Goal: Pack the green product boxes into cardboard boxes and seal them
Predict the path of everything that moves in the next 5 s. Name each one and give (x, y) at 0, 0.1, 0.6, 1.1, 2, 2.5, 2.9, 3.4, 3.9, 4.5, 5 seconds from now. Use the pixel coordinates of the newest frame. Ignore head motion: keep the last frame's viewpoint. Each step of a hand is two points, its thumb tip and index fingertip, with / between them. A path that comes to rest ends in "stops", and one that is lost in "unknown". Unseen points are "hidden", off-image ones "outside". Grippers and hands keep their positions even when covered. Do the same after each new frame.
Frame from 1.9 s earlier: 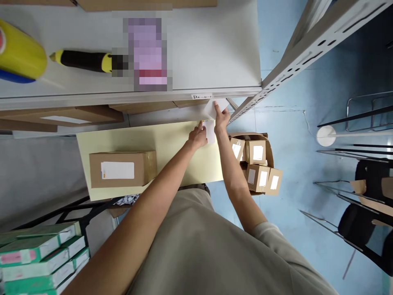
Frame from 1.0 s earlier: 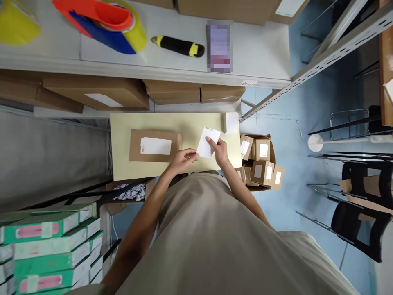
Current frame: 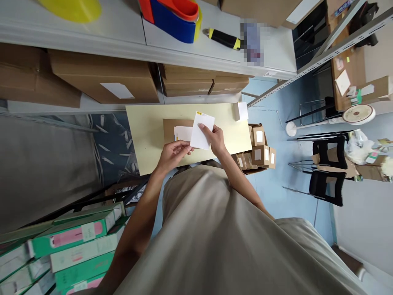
white shipping label: (202, 131) (198, 132) (173, 146) (163, 142) (185, 127) (186, 122) (179, 123) (201, 130) (194, 143) (195, 143) (187, 136)
left hand: (194, 147)/(191, 148) (189, 148)/(186, 149) (172, 147)/(171, 149) (170, 150)/(170, 151) unknown
right hand: (199, 123)/(200, 128) (195, 124)/(197, 128) (175, 134)/(183, 132) (169, 147)/(170, 149) (189, 127)/(194, 132) (191, 130)/(194, 134) (182, 148)/(181, 149) (211, 120)/(207, 123) (209, 143)/(207, 145) (210, 146)/(210, 147) (198, 131)/(202, 136)

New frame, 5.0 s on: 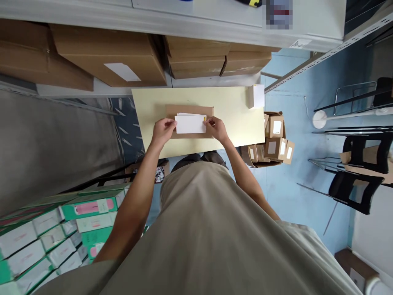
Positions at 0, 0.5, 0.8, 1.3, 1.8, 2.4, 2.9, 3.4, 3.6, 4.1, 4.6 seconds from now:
small sealed cardboard box: (190, 121) (190, 121) (190, 121) (190, 121) (190, 121) (190, 121) (190, 121) (190, 121) (190, 121) (190, 121) (215, 128)
left hand: (177, 123)/(175, 124) (177, 119)/(177, 120) (178, 119)/(177, 120) (177, 119)/(177, 119) (177, 119)/(178, 120) (177, 119)/(179, 120) (177, 119)/(178, 119) (174, 121)/(171, 113) (174, 121)/(171, 112) (169, 134)/(168, 130) (193, 131)/(192, 126)
right hand: (202, 120)/(207, 125) (203, 118)/(206, 122) (204, 118)/(206, 122) (204, 118)/(205, 121) (205, 118)/(204, 120) (185, 129)/(193, 116) (179, 133)/(186, 118) (177, 132)/(177, 119) (188, 135)/(191, 121) (204, 142)/(211, 129) unknown

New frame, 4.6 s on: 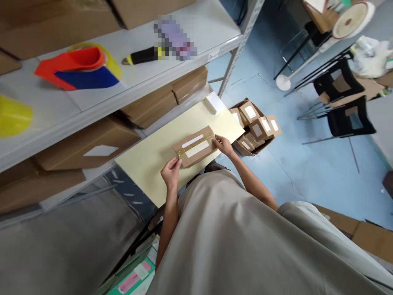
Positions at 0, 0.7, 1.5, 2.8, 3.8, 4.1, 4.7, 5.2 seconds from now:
small sealed cardboard box: (196, 147) (237, 133) (262, 124) hidden hidden hidden hidden hidden
green product box: hidden hidden hidden outside outside (167, 290) (188, 192) (200, 142)
left hand: (179, 161)/(177, 157) (221, 136)/(218, 133) unknown

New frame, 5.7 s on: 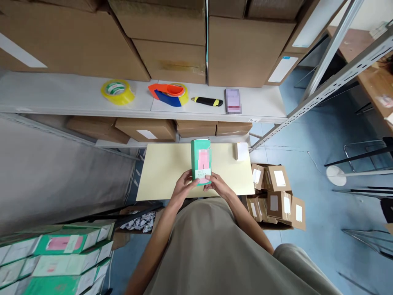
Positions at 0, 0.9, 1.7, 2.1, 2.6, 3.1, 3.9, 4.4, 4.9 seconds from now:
green product box: (201, 162) (191, 163) (183, 169) (157, 185) (91, 244) (76, 259) (143, 193) (198, 166) (190, 164)
left hand: (199, 178)/(196, 170) (184, 182)/(181, 175) (187, 187)/(182, 181) (169, 199)/(170, 192) (134, 239)/(134, 229) (134, 241)/(129, 239) (164, 205)/(165, 198) (196, 182)/(198, 176) (196, 183)/(185, 175)
right hand: (204, 177)/(201, 176) (195, 169)/(197, 157) (189, 173)/(195, 158) (174, 183)/(174, 168) (131, 219)/(130, 206) (118, 237)/(120, 223) (162, 189)/(159, 182) (204, 167)/(203, 160) (190, 170)/(200, 154)

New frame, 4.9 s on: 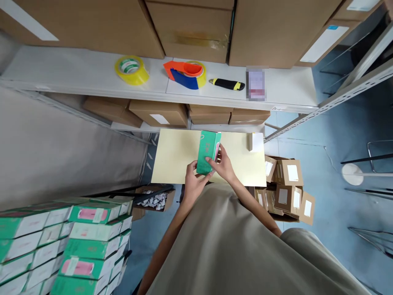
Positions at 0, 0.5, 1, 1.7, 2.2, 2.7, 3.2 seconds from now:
green product box: (208, 152) (204, 157) (209, 156) (207, 157) (201, 159) (200, 159) (205, 158)
left hand: (211, 171)/(200, 162) (206, 175)/(202, 167) (207, 175)/(203, 166) (202, 176)/(197, 168) (206, 180)/(190, 166) (205, 178)/(192, 172) (203, 175)/(192, 170)
right hand: (206, 158)/(214, 142) (206, 160)/(204, 149) (211, 159)/(213, 143) (210, 159)/(212, 142) (204, 157)/(212, 139) (205, 157)/(210, 138) (215, 150)/(217, 134)

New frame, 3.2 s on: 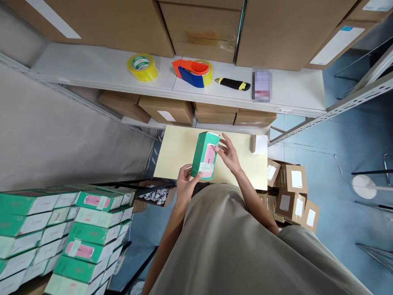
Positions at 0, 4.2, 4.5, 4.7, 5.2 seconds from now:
green product box: (206, 156) (175, 145) stops
left hand: (202, 172)/(192, 166) (172, 155)/(170, 154) (167, 165)/(168, 164) (154, 194)/(159, 194) (84, 277)/(103, 266)
right hand: (215, 148)/(219, 133) (170, 138)/(176, 132) (170, 143)/(173, 135) (157, 154)/(157, 148) (132, 239)/(135, 232)

